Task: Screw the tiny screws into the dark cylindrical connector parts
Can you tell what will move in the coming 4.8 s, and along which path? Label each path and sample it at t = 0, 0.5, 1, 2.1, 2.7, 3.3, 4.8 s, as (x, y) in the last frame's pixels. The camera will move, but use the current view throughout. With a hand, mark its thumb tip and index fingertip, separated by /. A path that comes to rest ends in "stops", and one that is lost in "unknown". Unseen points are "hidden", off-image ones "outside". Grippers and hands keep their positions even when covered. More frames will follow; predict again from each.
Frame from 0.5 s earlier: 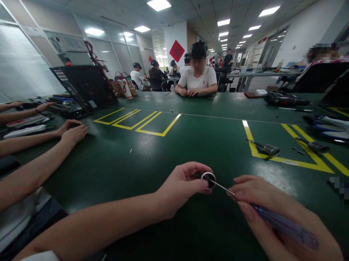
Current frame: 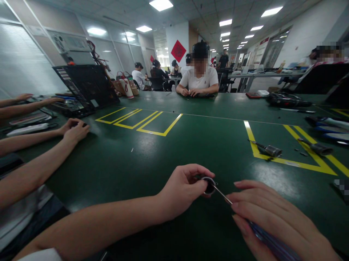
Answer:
purple-handled screwdriver: (248, 222) (277, 192) (243, 178) (250, 207) (240, 223) (263, 202) (224, 147)
dark cylindrical connector: (208, 186) (205, 181) (208, 179) (209, 182) (207, 185) (206, 169) (204, 139)
left hand: (213, 183)/(216, 178) (212, 184)/(213, 174) (214, 189)/(210, 172) (214, 186)/(213, 175) (207, 185)/(210, 180) (210, 184)/(212, 161) (211, 144)/(207, 141)
right hand: (242, 217)/(230, 214) (256, 190)/(247, 190) (234, 174)/(231, 180) (240, 208)/(231, 200) (236, 217)/(220, 216) (248, 202)/(240, 192) (217, 145)/(215, 146)

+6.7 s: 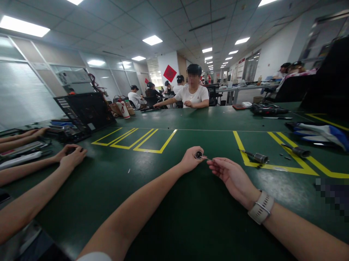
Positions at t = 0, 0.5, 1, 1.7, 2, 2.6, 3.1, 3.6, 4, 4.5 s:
right hand: (215, 159)/(213, 160) (213, 161)/(212, 161) (212, 162)/(211, 162) (214, 161)/(213, 161) (215, 160)/(212, 161) (211, 163)/(210, 165) (211, 162)/(210, 163) (216, 158)/(214, 160) (213, 161)/(211, 162) (212, 163)/(210, 167)

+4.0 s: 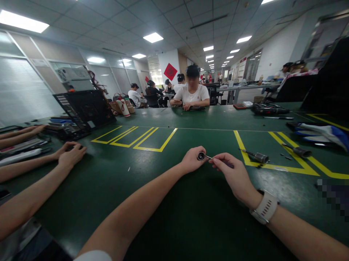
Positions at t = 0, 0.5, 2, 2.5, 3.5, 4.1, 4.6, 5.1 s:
purple-handled screwdriver: (218, 161) (219, 163) (221, 162) (222, 160) (222, 161) (222, 162) (225, 162) (225, 163)

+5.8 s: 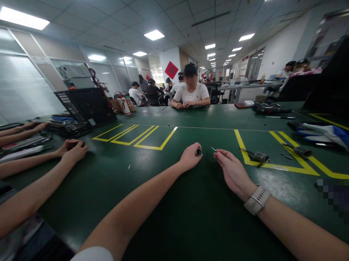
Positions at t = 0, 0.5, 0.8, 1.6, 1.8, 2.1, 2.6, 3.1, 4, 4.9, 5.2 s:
purple-handled screwdriver: (221, 154) (224, 158) (223, 161) (223, 160) (224, 160) (224, 161) (229, 162) (230, 159) (266, 142) (224, 189) (212, 208)
dark cylindrical connector: (198, 152) (201, 156) (203, 159) (203, 159) (203, 159) (204, 161) (204, 160) (203, 159) (210, 166) (212, 148) (232, 150)
dark cylindrical connector: (260, 157) (260, 157) (260, 157) (260, 157) (260, 157) (260, 157) (260, 157) (260, 157) (258, 156) (215, 189) (203, 203)
left hand: (202, 155)/(201, 152) (206, 160)/(205, 157) (206, 162)/(207, 161) (206, 161)/(207, 161) (207, 161)/(206, 160) (207, 161)/(207, 162) (205, 161)/(207, 159) (211, 164)/(208, 159) (222, 174)/(221, 174) (223, 151)/(220, 151) (247, 156)/(241, 155)
right hand: (217, 153)/(216, 151) (219, 151)/(217, 158) (214, 154)/(214, 161) (219, 153)/(218, 159) (220, 152)/(219, 158) (219, 153)/(218, 159) (227, 154)/(227, 161) (225, 153)/(225, 157) (255, 143)/(256, 141) (224, 202)/(213, 195) (216, 231)/(199, 218)

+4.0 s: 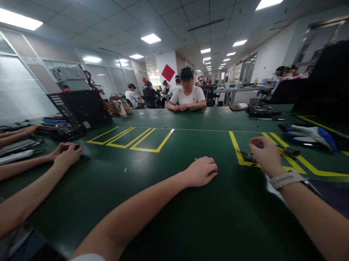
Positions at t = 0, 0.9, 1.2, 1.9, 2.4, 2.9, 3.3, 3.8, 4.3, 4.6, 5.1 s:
purple-handled screwdriver: (258, 144) (219, 190) (208, 208) (211, 211) (236, 190) (244, 195) (241, 205) (236, 208) (230, 209) (231, 209) (235, 213)
dark cylindrical connector: (206, 167) (208, 150) (227, 152) (245, 162) stops
dark cylindrical connector: (251, 157) (211, 189) (199, 204) (199, 206) (212, 215) (203, 189) (199, 185) (198, 185) (201, 192) (201, 190) (200, 188)
left hand: (217, 175)/(216, 175) (218, 152)/(215, 153) (241, 157)/(236, 156) (239, 146)/(239, 146) (226, 227)/(224, 197) (207, 203)/(211, 189) (203, 192)/(204, 177) (201, 191)/(202, 175) (203, 198)/(204, 182) (203, 197)/(203, 181) (204, 195)/(203, 178)
right hand: (247, 144)/(249, 142) (219, 202)/(209, 195) (212, 231)/(196, 218) (212, 234)/(196, 218) (231, 182)/(222, 180) (234, 181)/(231, 198) (232, 193)/(231, 211) (226, 201)/(224, 214) (221, 202)/(221, 219) (222, 203)/(221, 217) (226, 211)/(221, 213)

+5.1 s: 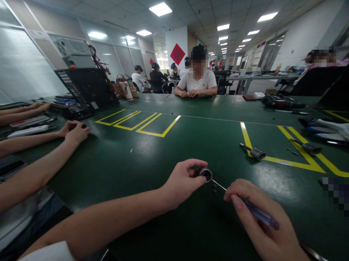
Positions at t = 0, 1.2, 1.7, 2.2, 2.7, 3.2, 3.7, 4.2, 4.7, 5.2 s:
purple-handled screwdriver: (244, 202) (232, 214) (232, 216) (257, 196) (244, 194) (244, 213) (239, 212) (235, 213) (245, 193) (243, 194)
left hand: (209, 181)/(209, 165) (207, 179)/(208, 168) (208, 179)/(209, 169) (205, 177)/(206, 164) (208, 176)/(207, 162) (208, 178)/(210, 164) (209, 179)/(212, 167) (207, 177)/(212, 170) stops
right hand: (234, 199)/(227, 201) (229, 213)/(217, 207) (230, 214)/(218, 213) (246, 189)/(243, 204) (233, 187)/(233, 202) (237, 213)/(226, 208) (232, 211)/(224, 206) (231, 214)/(219, 206) (237, 184)/(235, 196) (232, 185)/(232, 198)

